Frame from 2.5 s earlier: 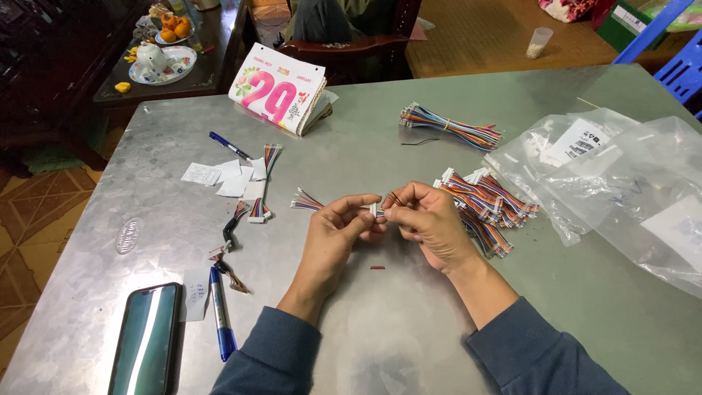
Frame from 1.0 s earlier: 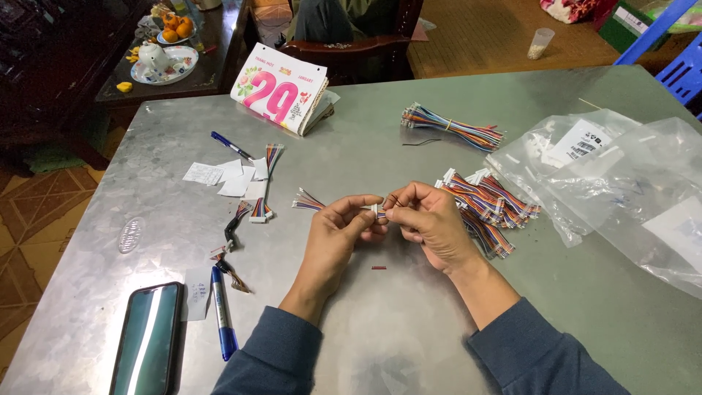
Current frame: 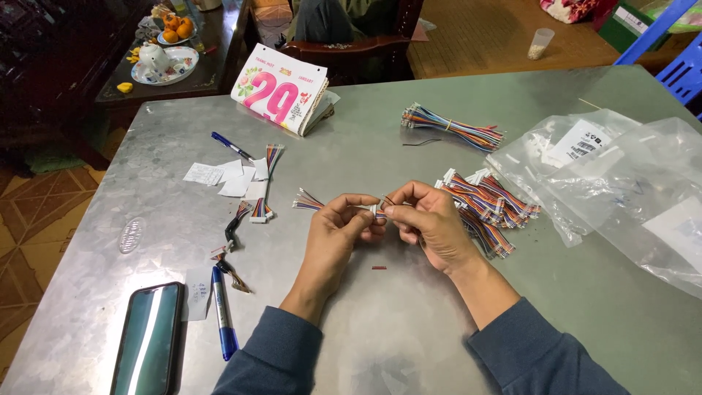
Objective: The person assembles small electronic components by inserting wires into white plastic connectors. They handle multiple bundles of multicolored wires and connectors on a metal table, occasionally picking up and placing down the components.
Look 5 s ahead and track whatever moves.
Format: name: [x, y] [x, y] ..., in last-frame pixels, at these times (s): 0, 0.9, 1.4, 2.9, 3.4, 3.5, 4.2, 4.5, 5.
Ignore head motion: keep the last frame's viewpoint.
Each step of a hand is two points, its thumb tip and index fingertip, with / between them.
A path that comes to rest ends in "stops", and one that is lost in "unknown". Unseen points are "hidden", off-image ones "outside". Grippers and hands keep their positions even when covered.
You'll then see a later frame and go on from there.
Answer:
multicolored wire bundle: [389, 206] [389, 208] [390, 207] [391, 214] [420, 206] [417, 208] hidden hidden hidden
small white plastic connector: [374, 210] [375, 209] [376, 211] [378, 210] [400, 200] [399, 199] hidden hidden hidden
multicolored wire bundle: [311, 202] [311, 202] [311, 202] [311, 202] [337, 214] [346, 216] [367, 208] [384, 191] [383, 194]
left hand: [371, 214]/[376, 201] [372, 214]/[377, 200] [373, 215]/[379, 202] [373, 213]/[376, 193] [327, 220]/[333, 207] [335, 221]/[338, 214] [361, 211]/[361, 207] [361, 202]/[348, 192] [367, 210]/[373, 219]
right hand: [383, 212]/[391, 209] [382, 217]/[395, 213] [382, 214]/[392, 207] [383, 217]/[389, 213] [407, 208]/[412, 206] [404, 209]/[408, 207] [378, 215]/[371, 208] [386, 202]/[382, 192] [384, 197]/[382, 201]

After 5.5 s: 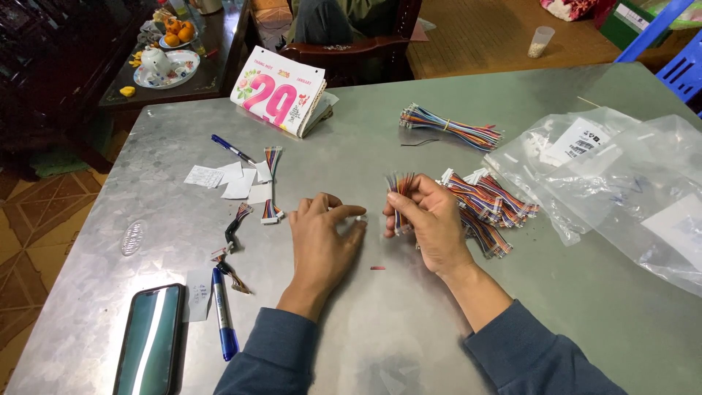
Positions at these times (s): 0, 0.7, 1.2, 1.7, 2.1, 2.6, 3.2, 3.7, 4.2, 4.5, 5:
multicolored wire bundle: [399, 201] [398, 196] [383, 214] [392, 199] stops
small white plastic connector: [360, 218] [363, 207] [361, 206] [358, 204] [360, 203] [361, 203] [361, 206] [362, 206] [366, 208] stops
left hand: [358, 226]/[361, 215] [369, 213]/[367, 199] [366, 209]/[369, 206] [357, 206]/[363, 192] [358, 207]/[363, 191] [358, 207]/[364, 193] [359, 209]/[366, 196] [359, 212]/[365, 199] [366, 206]/[371, 203] [369, 216]/[373, 198] [369, 217]/[374, 197]
right hand: [388, 194]/[392, 194] [382, 206]/[384, 199] [371, 219]/[373, 213] [376, 199]/[374, 202] [372, 202]/[369, 205] [371, 203]/[370, 207] [370, 205]/[370, 206] [371, 213]/[372, 212] [371, 211]/[376, 209] [378, 215]/[382, 210] [375, 216]/[379, 210]

